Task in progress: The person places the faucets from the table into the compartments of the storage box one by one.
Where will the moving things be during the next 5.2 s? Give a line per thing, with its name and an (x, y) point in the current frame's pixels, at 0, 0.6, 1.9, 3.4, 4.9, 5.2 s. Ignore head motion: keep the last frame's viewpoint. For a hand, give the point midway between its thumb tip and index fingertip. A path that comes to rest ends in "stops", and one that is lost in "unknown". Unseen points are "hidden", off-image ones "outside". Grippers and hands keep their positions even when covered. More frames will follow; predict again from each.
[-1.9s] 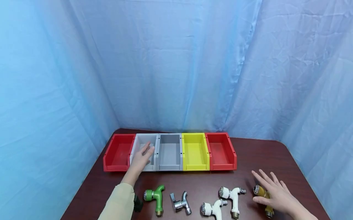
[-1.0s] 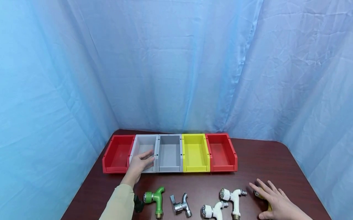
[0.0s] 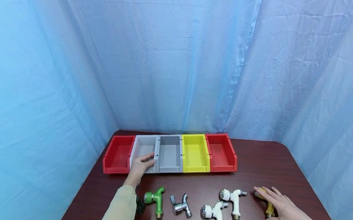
yellow faucet: (267, 199) (266, 198) (255, 179) (235, 159) (224, 152) (223, 151)
right hand: (258, 201) (257, 201) (247, 183) (229, 165) (219, 157) (218, 156)

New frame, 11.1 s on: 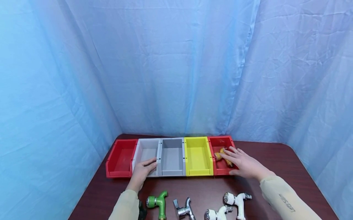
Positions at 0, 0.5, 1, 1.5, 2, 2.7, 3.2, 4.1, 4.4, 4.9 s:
right hand: (225, 164) (229, 167) (232, 172) (234, 179) (233, 186) (233, 194) (231, 199) (229, 209) (229, 209) unknown

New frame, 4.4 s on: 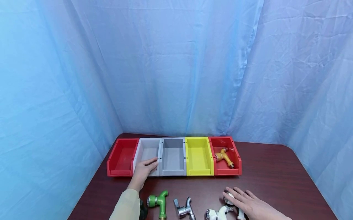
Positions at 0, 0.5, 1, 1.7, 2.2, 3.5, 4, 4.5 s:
white faucet: (238, 202) (238, 202) (238, 202) (238, 203) (237, 199) (229, 185) (224, 181) (220, 177)

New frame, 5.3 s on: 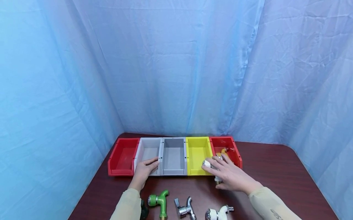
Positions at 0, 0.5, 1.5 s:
white faucet: (215, 168) (213, 166) (209, 160)
right hand: (210, 177) (209, 175) (205, 169)

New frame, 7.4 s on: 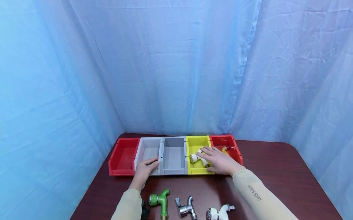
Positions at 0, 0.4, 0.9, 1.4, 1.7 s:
right hand: (203, 162) (215, 156) (226, 156) (237, 152) (240, 155)

